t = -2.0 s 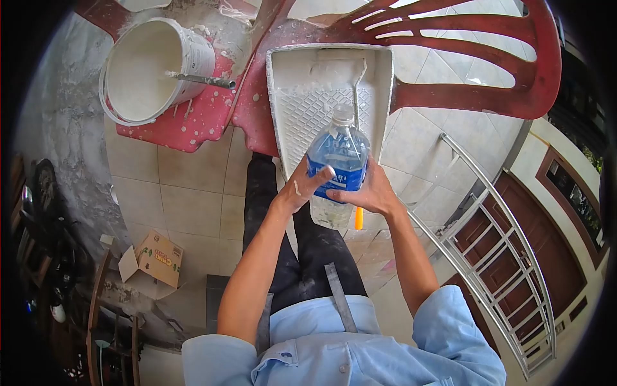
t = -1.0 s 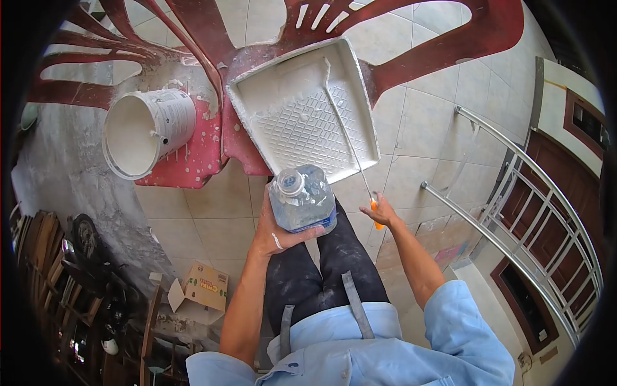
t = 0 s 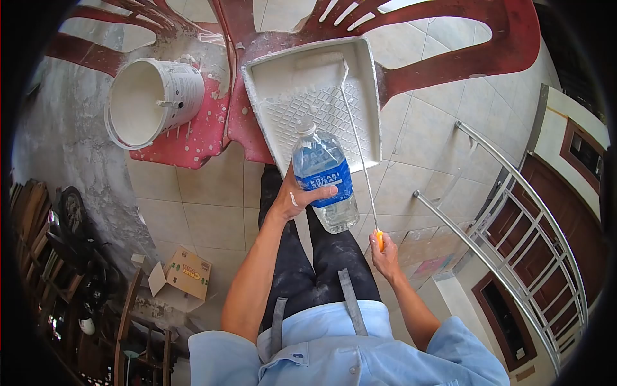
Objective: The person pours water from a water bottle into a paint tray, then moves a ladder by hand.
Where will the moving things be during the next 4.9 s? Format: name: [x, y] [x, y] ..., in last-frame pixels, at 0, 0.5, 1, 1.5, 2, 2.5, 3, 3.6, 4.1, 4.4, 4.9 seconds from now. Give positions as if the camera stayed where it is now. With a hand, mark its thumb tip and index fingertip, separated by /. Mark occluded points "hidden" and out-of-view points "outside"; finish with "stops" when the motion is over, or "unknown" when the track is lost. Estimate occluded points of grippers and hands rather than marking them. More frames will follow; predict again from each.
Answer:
clear water bottle with blue label: [323, 178] [326, 177] [325, 175] [322, 175] [314, 173] [308, 171] [304, 163] [303, 154] [303, 151] stops
left hand: [336, 193]/[320, 155] [335, 187]/[326, 156] [335, 186]/[325, 154] [331, 185]/[321, 154] [322, 182]/[314, 155] [316, 181]/[309, 154] [311, 172]/[305, 147] [310, 163]/[304, 140] [310, 160]/[305, 137] stops

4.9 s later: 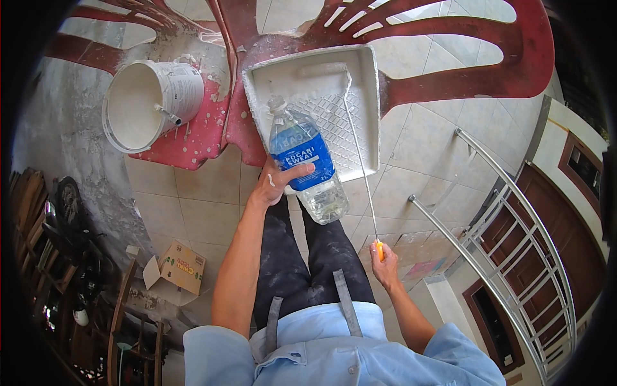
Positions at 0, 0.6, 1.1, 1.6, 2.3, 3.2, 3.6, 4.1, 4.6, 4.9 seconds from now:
clear water bottle with blue label: [305, 161] [302, 164] [270, 222] [235, 235] [222, 238] [198, 176] [197, 175] [200, 180] stops
white paint tray: [315, 114] [315, 114] [315, 114] [315, 114] [315, 114] [315, 114] [315, 114] [315, 114] [315, 117] [322, 130]
paint roller with orange handle: [359, 150] [357, 144] [355, 134] [368, 135] [361, 141] [361, 141] [361, 141] [361, 141] [353, 134] [356, 155]
left hand: [312, 169]/[305, 145] [316, 179]/[305, 150] [285, 248]/[264, 215] [244, 254]/[224, 232] [237, 250]/[207, 233] [256, 286]/[255, 283] [238, 277]/[238, 273] [245, 206]/[243, 196] [291, 136]/[282, 138] [295, 149]/[282, 150]
right hand: [372, 245]/[375, 253] [371, 230]/[375, 233] [372, 206]/[378, 209] [367, 205]/[379, 196] [208, 256]/[204, 238] [198, 191]/[193, 191] [196, 195]/[185, 192] [310, 225]/[313, 209] [371, 218]/[377, 212] [377, 254]/[382, 249]

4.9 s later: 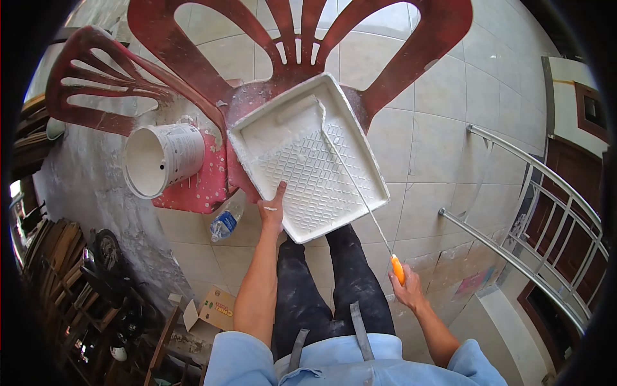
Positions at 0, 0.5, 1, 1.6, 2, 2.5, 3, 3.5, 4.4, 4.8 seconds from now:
white paint tray: [308, 159] [344, 248] [357, 322] [396, 330] [406, 336] [406, 332] [399, 331] [387, 337] [380, 336] [381, 334]
paint roller with orange handle: [350, 177] [379, 285] [370, 350] [405, 354] [411, 360] [406, 364] [400, 365] [398, 367] [407, 363] [406, 363]
left hand: [284, 182]/[279, 185] [296, 276]/[298, 259] [311, 344]/[303, 316] [361, 352]/[345, 327] [375, 357]/[354, 335] [374, 351]/[354, 331] [364, 349]/[348, 329] [350, 355]/[337, 333] [340, 354]/[331, 334] [342, 353]/[330, 332]
right hand: [390, 274]/[396, 268] [387, 378]/[393, 367] outside outside outside outside outside outside outside outside

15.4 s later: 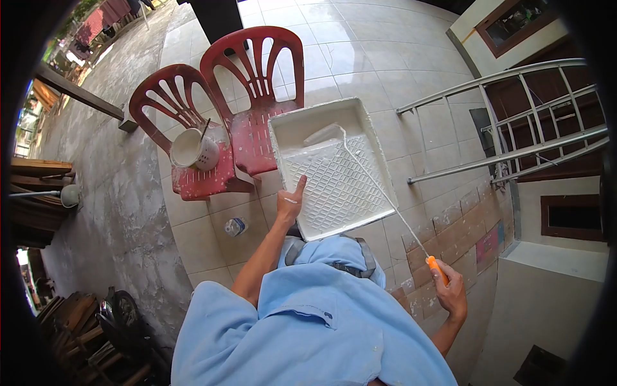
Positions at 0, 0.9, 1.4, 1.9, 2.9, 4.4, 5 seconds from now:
paint roller with orange handle: [381, 189] [369, 186] [363, 190] [368, 194] [382, 186] [359, 195] [381, 185]
right hand: [433, 269]/[434, 259] [420, 265]/[422, 256] [419, 268]/[421, 258] [424, 271]/[426, 262] [430, 271]/[431, 262] [411, 277]/[412, 267] [420, 270]/[422, 263]

